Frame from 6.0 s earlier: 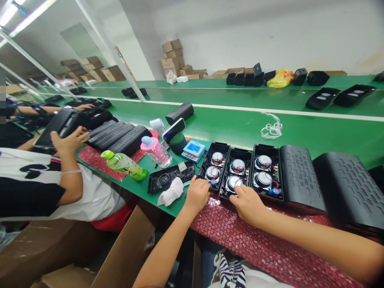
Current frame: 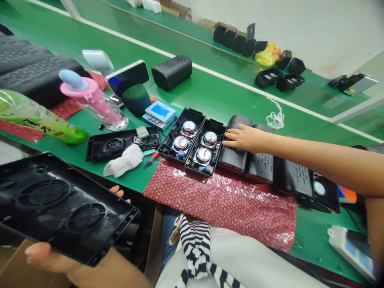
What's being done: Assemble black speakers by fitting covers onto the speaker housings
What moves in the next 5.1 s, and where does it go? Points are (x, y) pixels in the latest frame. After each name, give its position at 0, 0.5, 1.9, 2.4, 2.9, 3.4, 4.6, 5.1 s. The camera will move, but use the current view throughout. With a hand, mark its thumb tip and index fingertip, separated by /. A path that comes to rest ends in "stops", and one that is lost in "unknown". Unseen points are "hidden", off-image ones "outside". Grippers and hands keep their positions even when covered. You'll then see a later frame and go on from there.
black curved speaker cover: (63, 206) (64, 202) hidden (195, 183) (207, 157) (214, 142) (207, 147) (207, 147)
black speaker housing with drivers: (206, 147) (206, 147) (206, 147) (206, 148) (207, 149) (203, 171) hidden hidden
left hand: (11, 243)/(64, 187) (22, 239)/(68, 186) unknown
right hand: (237, 144)/(223, 143) (235, 144)/(222, 143) (230, 135)/(219, 133) (226, 182)/(182, 149) unknown

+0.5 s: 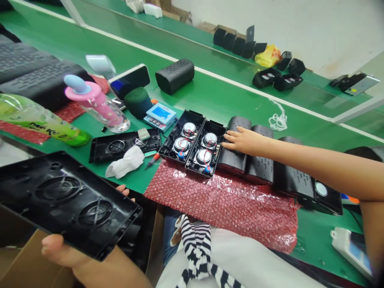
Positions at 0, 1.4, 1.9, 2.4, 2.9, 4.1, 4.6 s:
black curved speaker cover: (69, 202) hidden (195, 183) (207, 158) (214, 143) (208, 148) (208, 148)
black speaker housing with drivers: (206, 149) (206, 149) (207, 149) (207, 150) (204, 172) hidden hidden
right hand: (235, 145)/(223, 144) (230, 136)/(219, 134) (225, 182)/(182, 150) unknown

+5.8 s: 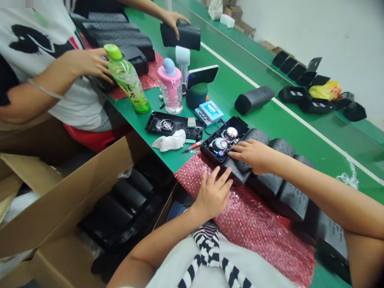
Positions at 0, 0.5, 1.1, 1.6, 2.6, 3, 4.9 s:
left hand: (230, 191)/(232, 181) (229, 191)/(231, 183) (230, 191)/(232, 183) (231, 192)/(233, 183) (228, 190)/(228, 186) (216, 189)/(219, 181) (110, 206)/(102, 200)

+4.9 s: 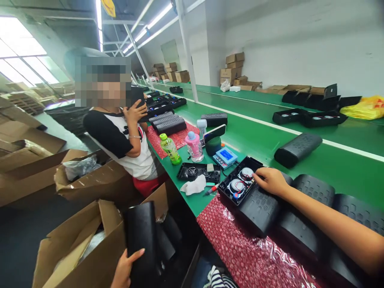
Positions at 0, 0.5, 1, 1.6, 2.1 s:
black curved speaker cover: (143, 244) (224, 214) (250, 198) (247, 153) (242, 176)
black curved speaker cover: hidden (247, 235) (212, 200) (197, 204) (195, 199)
left hand: (148, 248)/(144, 242) (208, 230)/(215, 199) (204, 220)/(223, 198) (201, 216)/(204, 198) (205, 215)/(203, 197)
right hand: (253, 175)/(259, 182) (225, 207)/(207, 181) (256, 181)/(226, 173) (260, 168)/(237, 142) (251, 176)/(228, 174)

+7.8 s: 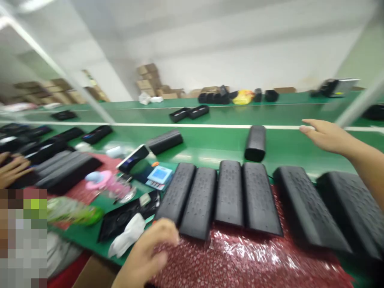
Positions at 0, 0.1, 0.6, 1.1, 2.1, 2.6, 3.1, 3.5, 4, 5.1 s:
black curved speaker cover: (199, 202) (199, 202) (199, 202) (202, 202) (198, 207) (187, 244) (190, 262) (192, 275) (189, 279) (213, 248)
black curved speaker cover: (176, 194) (176, 194) (178, 193) (179, 192) (160, 248) (174, 279) outside outside outside (188, 268)
black speaker housing with drivers: hidden hidden (173, 214) (175, 213) (138, 271) outside outside outside outside (170, 281)
black speaker housing with drivers: hidden hidden hidden hidden (211, 220) (185, 249) hidden hidden hidden (208, 259)
left hand: (171, 236)/(175, 225) (167, 206)/(170, 199) (190, 197)/(173, 176) (183, 196)/(172, 176) (128, 267)/(121, 234) outside/(141, 270) outside/(142, 280) outside/(138, 285) outside/(139, 285) (162, 279)/(152, 253)
right hand: (302, 126)/(302, 121) (255, 127)/(252, 121) (184, 172)/(188, 170) (204, 182)/(201, 180) (202, 181)/(200, 181) (192, 204)/(179, 202) unknown

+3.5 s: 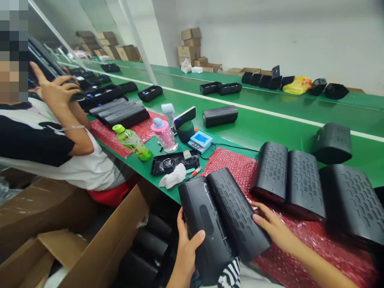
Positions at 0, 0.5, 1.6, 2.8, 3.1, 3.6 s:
black curved speaker cover: (238, 213) (243, 211) (261, 201) (254, 195) stops
black curved speaker cover: (220, 222) (217, 223) (223, 212) stops
black speaker housing with drivers: (203, 230) (201, 227) (209, 214) (211, 211) stops
left hand: (202, 227)/(184, 208) (199, 224)/(183, 209) (206, 209)/(193, 193) (215, 209)/(196, 195) stops
right hand: (253, 213)/(247, 203) (248, 224)/(236, 194) (252, 207)/(246, 189) (247, 205)/(241, 184) stops

